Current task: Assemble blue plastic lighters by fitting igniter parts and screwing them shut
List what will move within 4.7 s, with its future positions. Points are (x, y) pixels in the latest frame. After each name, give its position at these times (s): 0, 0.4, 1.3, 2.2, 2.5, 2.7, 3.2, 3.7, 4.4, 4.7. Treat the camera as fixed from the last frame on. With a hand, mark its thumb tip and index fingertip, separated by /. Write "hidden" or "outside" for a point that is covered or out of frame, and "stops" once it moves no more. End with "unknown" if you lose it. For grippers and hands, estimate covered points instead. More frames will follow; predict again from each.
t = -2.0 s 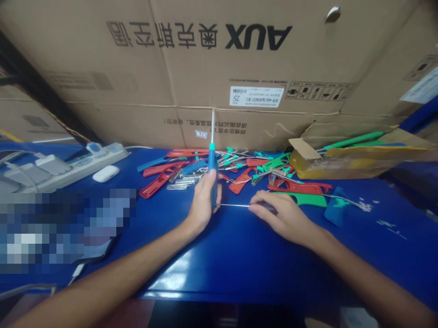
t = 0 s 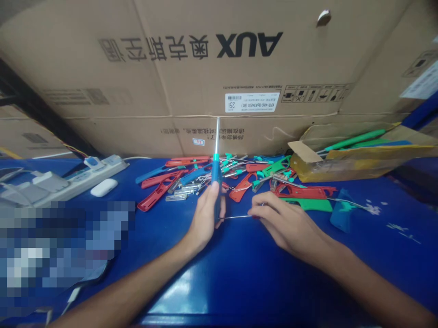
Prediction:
blue long-nozzle lighter: (216, 173) (214, 172) (218, 171) (214, 173) (212, 171) (208, 172) (207, 171) (209, 171) (212, 172) (213, 172)
left hand: (217, 182)/(228, 194) (215, 180)/(226, 193) (218, 181)/(226, 196) (215, 179)/(223, 195) (211, 178)/(221, 191) (208, 177)/(222, 189) (209, 177)/(222, 190) (210, 178)/(222, 191) (214, 180)/(224, 193) (214, 180)/(224, 193)
right hand: (265, 213)/(253, 217) (248, 225)/(249, 216) (250, 228)/(248, 229) (244, 234)/(245, 220) (248, 224)/(247, 220) (249, 220)/(245, 216) (253, 217)/(250, 214) (252, 217)/(252, 214) (249, 218)/(253, 217) (249, 216)/(257, 223)

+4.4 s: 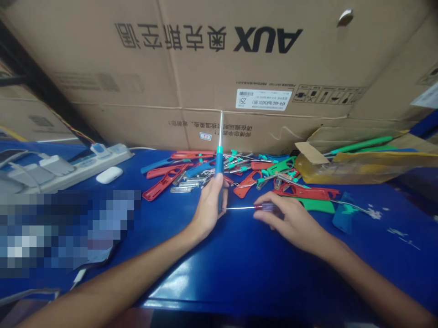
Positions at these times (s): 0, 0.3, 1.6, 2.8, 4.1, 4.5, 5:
blue long-nozzle lighter: (220, 165) (221, 165) (219, 165) (212, 203) (218, 207) (219, 207) (207, 205)
purple-handled screwdriver: (255, 208) (254, 209) (257, 209) (256, 262) (261, 267) (261, 271) (259, 270)
left hand: (221, 173)/(230, 187) (222, 173)/(230, 187) (221, 172)/(232, 187) (209, 221)/(221, 231) (215, 224)/(225, 221) (219, 224)/(224, 218) (208, 224)/(217, 218)
right hand: (254, 213)/(257, 212) (255, 210)/(261, 218) (255, 220)/(263, 215) (256, 264)/(257, 256) (283, 267)/(290, 244) (281, 268)/(286, 250) (274, 272)/(283, 254)

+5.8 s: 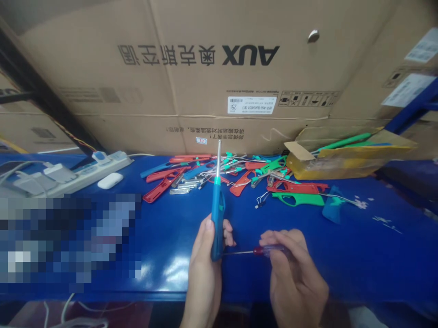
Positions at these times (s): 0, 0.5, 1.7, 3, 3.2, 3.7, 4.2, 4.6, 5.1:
blue long-nozzle lighter: (218, 200) (215, 200) (205, 200) (212, 197) (215, 196) (212, 196) (217, 196) (186, 195) (284, 216)
purple-handled screwdriver: (257, 251) (255, 246) (249, 250) (254, 252) (257, 254) (254, 259) (254, 258) (266, 226) (253, 216)
left hand: (213, 217)/(225, 220) (211, 218)/(225, 224) (201, 218)/(210, 230) (211, 218)/(213, 216) (213, 219)/(215, 214) (209, 217)/(215, 214) (213, 218)/(217, 215) (199, 222)/(194, 214) (251, 249)/(247, 220)
right hand: (273, 247)/(271, 234) (275, 245)/(272, 229) (259, 250)/(259, 251) (261, 241)/(264, 266) (259, 249)/(258, 259) (250, 261)/(252, 262) (252, 251)/(261, 272) (272, 231)/(263, 232) (254, 230)/(251, 213)

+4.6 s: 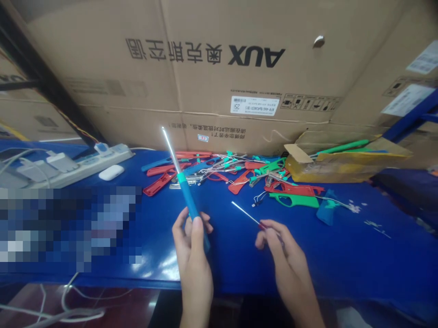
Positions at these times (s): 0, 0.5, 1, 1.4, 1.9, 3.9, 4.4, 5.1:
blue long-nozzle lighter: (186, 190) (279, 215) (266, 178) (289, 166) (285, 168) (350, 148) (359, 148) (382, 147)
purple-handled screwdriver: (261, 224) (249, 214) (254, 217) (256, 215) (256, 215) (249, 215) (249, 216) (253, 216)
left hand: (197, 216)/(192, 209) (246, 245)/(243, 217) (248, 239)/(255, 223) (250, 236)/(252, 222) (250, 236)/(252, 222) (249, 234)/(248, 221) (243, 235)/(246, 222) (238, 230)/(239, 216)
right hand: (267, 229)/(258, 229) (250, 227)/(248, 211) (268, 183)/(265, 183) (291, 176)/(288, 174) (289, 178)/(288, 178) (359, 124)/(363, 137) (349, 151)/(348, 150) (313, 132)/(315, 120)

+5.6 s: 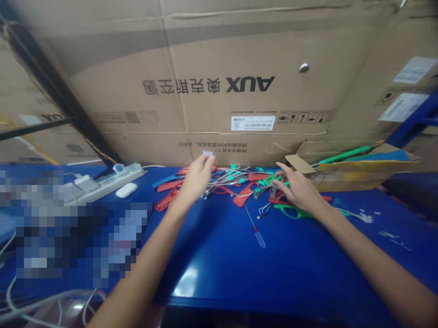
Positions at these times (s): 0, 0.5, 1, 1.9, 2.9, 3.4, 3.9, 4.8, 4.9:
blue lighter shell half: hidden hidden (247, 188) (240, 208) (238, 225) stops
metal igniter nozzle with green collar and wires: hidden hidden hidden hidden (238, 175) (284, 181) (289, 171) (274, 169) (264, 175)
second metal igniter nozzle with green collar and wires: hidden hidden hidden hidden hidden hidden (242, 181) (221, 177) (216, 176)
left hand: (212, 158)/(215, 163) (217, 175)/(217, 168) (250, 198)/(252, 175) (229, 177)/(228, 189) (234, 179)/(235, 180) (257, 196)/(258, 191) (253, 206)/(258, 202) (223, 185)/(226, 190) (216, 186)/(220, 192)
right hand: (274, 181)/(274, 164) (271, 185)/(269, 169) (263, 186)/(247, 189) (240, 224)/(235, 228) (251, 199)/(245, 198) (262, 191)/(254, 184) (271, 184)/(261, 180) (269, 186)/(263, 193) (264, 191)/(263, 201)

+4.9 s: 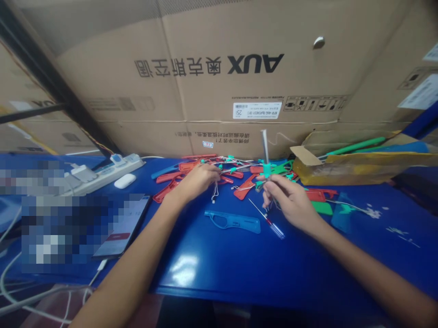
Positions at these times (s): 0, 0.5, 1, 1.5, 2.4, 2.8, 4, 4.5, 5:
metal igniter nozzle with green collar and wires: (267, 166) (228, 229) (245, 204) (227, 185) (223, 193) (221, 197) (221, 191) (220, 205) (221, 206)
left hand: (215, 177)/(220, 184) (216, 172)/(223, 174) (259, 215)/(256, 198) (232, 189)/(241, 182) (229, 197)/(232, 196) (226, 198)/(229, 199) (225, 193)/(227, 194) (226, 209)/(229, 209) (226, 210)/(228, 210)
right hand: (266, 183)/(264, 194) (243, 227)/(240, 227) (256, 205)/(250, 204) (257, 209)/(260, 189) (249, 218)/(247, 211) (250, 215)/(246, 214) (257, 196)/(254, 196) (256, 221)/(258, 222) (257, 212)/(259, 216)

